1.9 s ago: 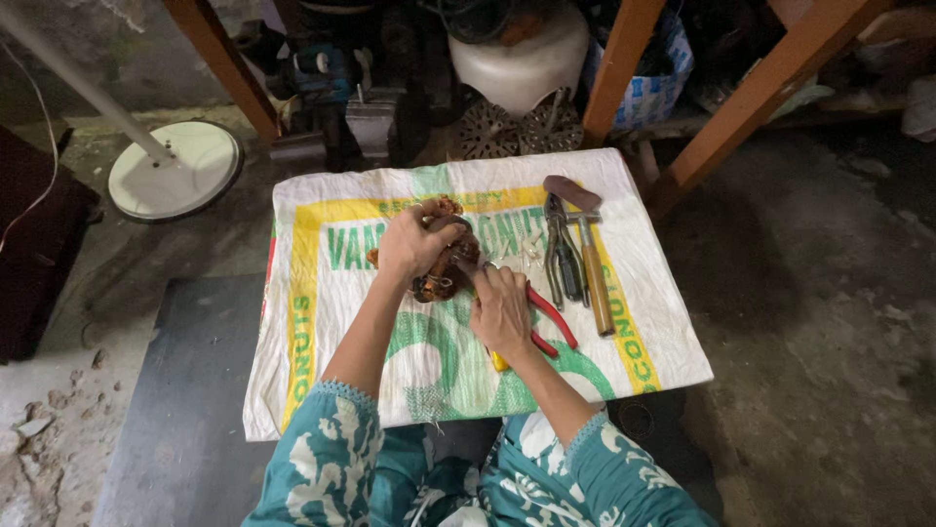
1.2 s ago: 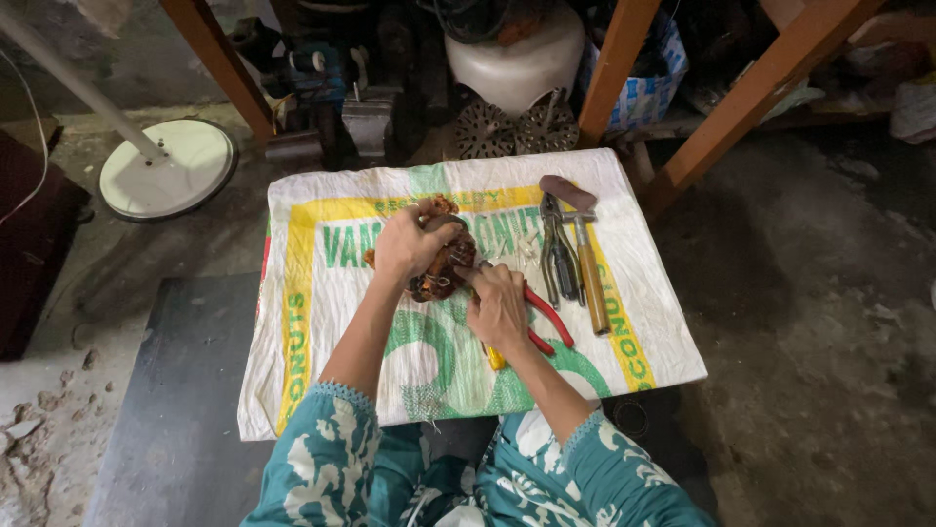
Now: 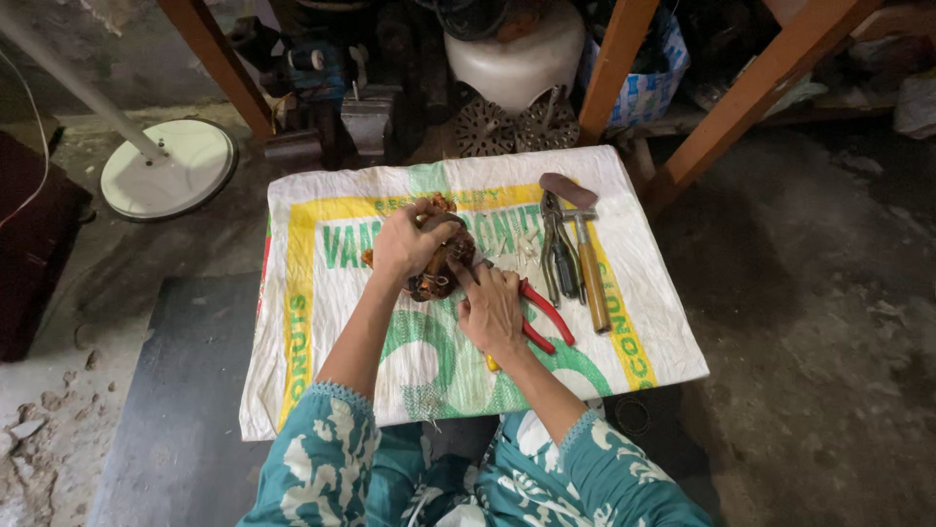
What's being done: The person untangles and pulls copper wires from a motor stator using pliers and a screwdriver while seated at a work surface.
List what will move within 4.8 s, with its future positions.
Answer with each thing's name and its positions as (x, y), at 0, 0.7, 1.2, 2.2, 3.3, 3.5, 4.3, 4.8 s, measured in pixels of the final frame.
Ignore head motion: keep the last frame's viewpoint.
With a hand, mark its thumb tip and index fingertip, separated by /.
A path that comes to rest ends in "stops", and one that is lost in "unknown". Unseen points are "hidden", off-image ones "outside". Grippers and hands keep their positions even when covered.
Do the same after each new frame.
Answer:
motor stator with copper windings: (437, 255) (436, 254) (437, 255) (437, 255) (438, 250) (434, 253) (460, 246) (470, 251)
left hand: (455, 226)/(437, 214) (455, 227)/(438, 214) (452, 226)/(432, 209) (453, 227)/(431, 207) (433, 258)/(335, 250) (434, 267)/(372, 247) (485, 258)/(419, 212) (497, 239)/(444, 182)
right hand: (462, 303)/(454, 256) (460, 298)/(451, 259) (460, 303)/(445, 275) (460, 302)/(453, 256) (458, 302)/(451, 266) (463, 299)/(449, 262) (503, 309)/(517, 276) (484, 310)/(500, 297)

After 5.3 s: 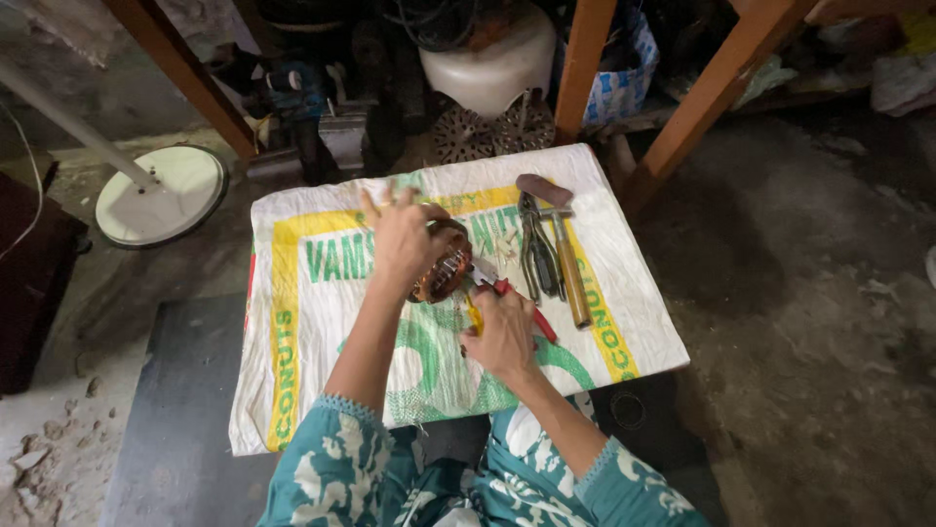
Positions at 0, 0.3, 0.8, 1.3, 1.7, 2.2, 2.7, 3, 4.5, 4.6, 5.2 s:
motor stator with copper windings: (439, 262) (443, 262) (427, 265) (416, 269) (418, 268) (412, 269) stops
left hand: (453, 240)/(445, 214) (472, 235)/(444, 204) (467, 224)/(435, 208) (438, 225)/(418, 224) (433, 228)/(416, 229) (430, 228)/(412, 227) (430, 229)/(412, 229) (430, 229)/(411, 229) stops
right hand: (464, 330)/(477, 294) (474, 335)/(486, 306) (498, 328)/(501, 304) (506, 327)/(502, 306) (496, 326)/(493, 307) (490, 331)/(487, 309) (489, 333)/(487, 312) (492, 331)/(489, 311) (496, 337)/(494, 326) (498, 332)/(494, 323) (481, 320)/(481, 307)

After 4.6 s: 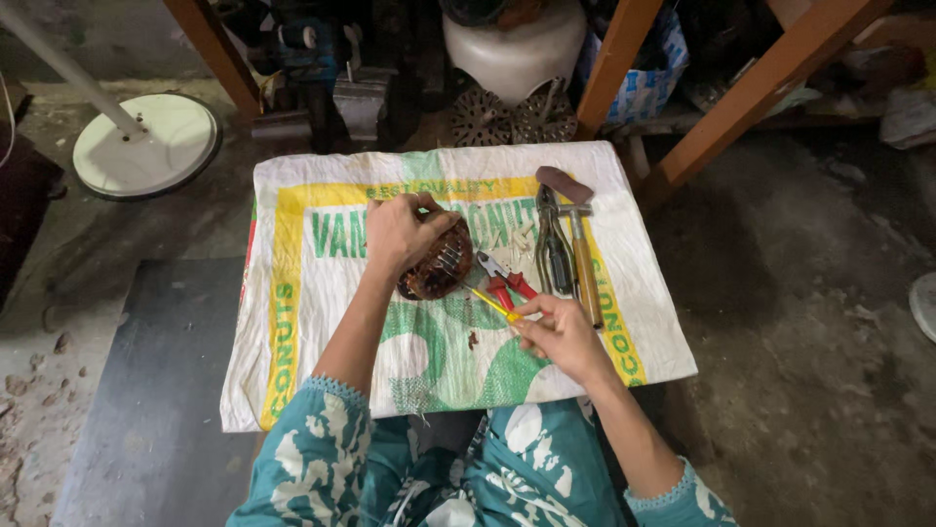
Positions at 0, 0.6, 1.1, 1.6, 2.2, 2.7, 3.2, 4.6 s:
motor stator with copper windings: (433, 256) (435, 256) (435, 255) (436, 254) (437, 252) (438, 252) (436, 253) (454, 267)
yellow-handled screwdriver: (487, 300) (484, 294) (521, 293) (509, 300) (497, 303) (498, 300) (496, 301) (554, 287)
left hand: (458, 217)/(436, 215) (457, 219)/(436, 217) (457, 217)/(439, 214) (458, 215)/(439, 215) (460, 216)/(440, 215) (462, 214)/(441, 212) (462, 217)/(440, 218) (480, 249)/(480, 237)
right hand: (519, 327)/(514, 317) (506, 313)/(506, 300) (538, 314)/(540, 295) (530, 325)/(531, 304) (514, 327)/(515, 314) (512, 321)/(516, 309) (512, 319)/(513, 310) (496, 317)/(514, 286)

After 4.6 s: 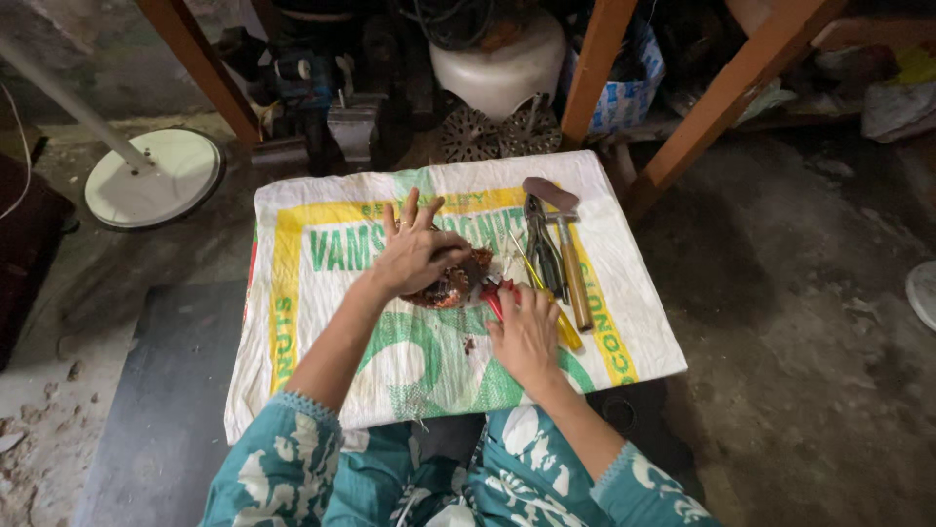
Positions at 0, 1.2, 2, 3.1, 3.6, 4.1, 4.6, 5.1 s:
motor stator with copper windings: (446, 277) (440, 293) (436, 266) stops
red-handled cutting pliers: (500, 299) (504, 295) (504, 293) (483, 303) (478, 297) (480, 295) (479, 287) (477, 281)
left hand: (470, 258)/(470, 247) (440, 278)/(394, 227) (438, 260)/(445, 190) (441, 241)/(444, 209) (434, 238)/(433, 212) stops
right hand: (490, 324)/(505, 293) (495, 322)/(508, 303) (494, 315)/(511, 302) (489, 332)/(495, 306) (496, 330)/(494, 313) (497, 330)/(496, 306) stops

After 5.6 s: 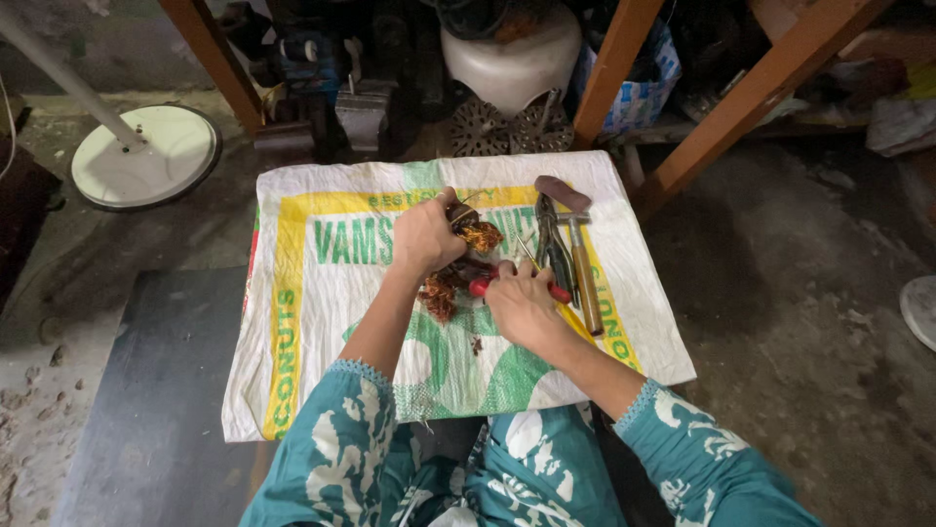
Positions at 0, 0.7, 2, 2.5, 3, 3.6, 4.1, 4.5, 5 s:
motor stator with copper windings: (455, 259) (451, 259) (447, 251) (450, 254) (451, 254) (450, 254) (449, 256) (449, 255) (437, 252)
left hand: (452, 237)/(453, 209) (453, 235)/(451, 205) (442, 232)/(435, 189) (445, 233)/(443, 197) (441, 236)/(442, 195) (448, 231)/(444, 202) (446, 235)/(445, 205) (447, 232)/(448, 203) (437, 244)/(436, 211)
right hand: (508, 305)/(510, 302) (518, 319)/(509, 292) (513, 327)/(512, 306) (516, 313)/(516, 296) (513, 307)/(514, 292) (514, 307)/(513, 294) (513, 307)/(511, 295) (507, 307)/(508, 296) (516, 314)/(509, 294)

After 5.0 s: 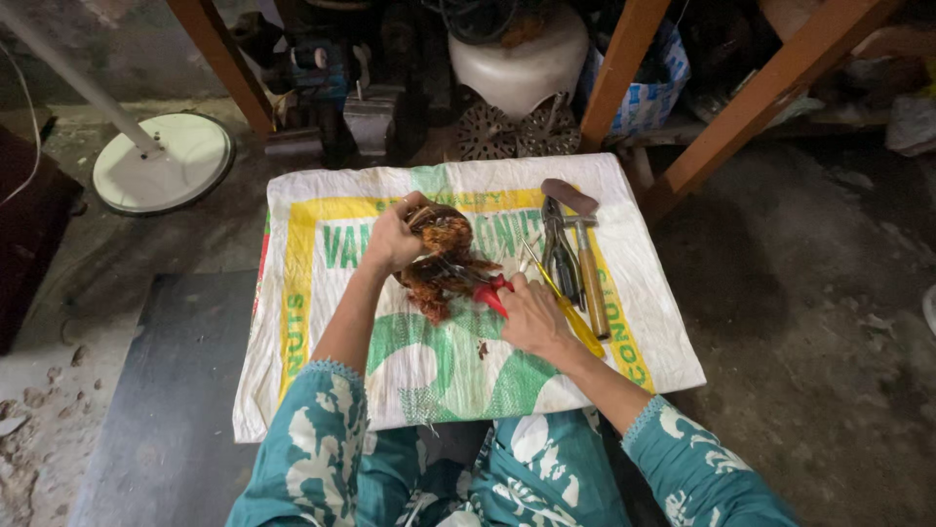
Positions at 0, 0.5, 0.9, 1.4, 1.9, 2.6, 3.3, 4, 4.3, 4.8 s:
motor stator with copper windings: (434, 256) (428, 252) (450, 258) (453, 261) (452, 264) (452, 263) (431, 256) (422, 252) (423, 254) (439, 258)
left hand: (434, 248)/(433, 215) (431, 240)/(432, 214) (446, 235)/(446, 204) (449, 240)/(451, 209) (450, 242)/(452, 210) (450, 241)/(451, 213) (432, 248)/(435, 215) (407, 256)/(418, 220) (413, 249)/(426, 217) (432, 242)/(435, 213)

